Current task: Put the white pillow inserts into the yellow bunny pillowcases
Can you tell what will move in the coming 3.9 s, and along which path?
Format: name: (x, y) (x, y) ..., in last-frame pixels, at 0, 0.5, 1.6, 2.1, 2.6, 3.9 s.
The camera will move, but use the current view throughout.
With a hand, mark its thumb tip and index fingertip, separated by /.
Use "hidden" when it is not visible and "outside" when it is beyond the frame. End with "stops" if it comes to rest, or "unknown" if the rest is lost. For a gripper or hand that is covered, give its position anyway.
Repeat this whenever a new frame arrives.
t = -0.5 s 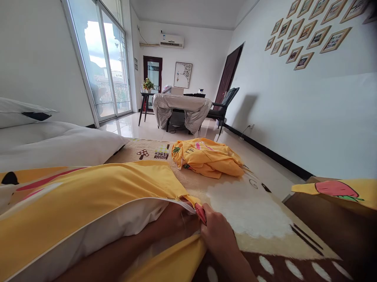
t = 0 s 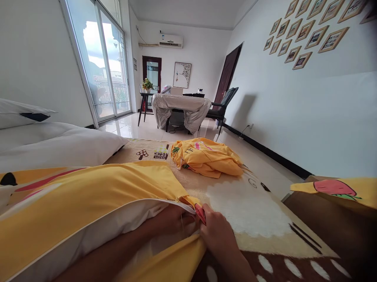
right hand: (207, 221)/(200, 218) (193, 209)/(193, 209) (193, 208)/(196, 208) (193, 207)/(195, 207) (196, 216)/(193, 208) (192, 207)/(189, 200)

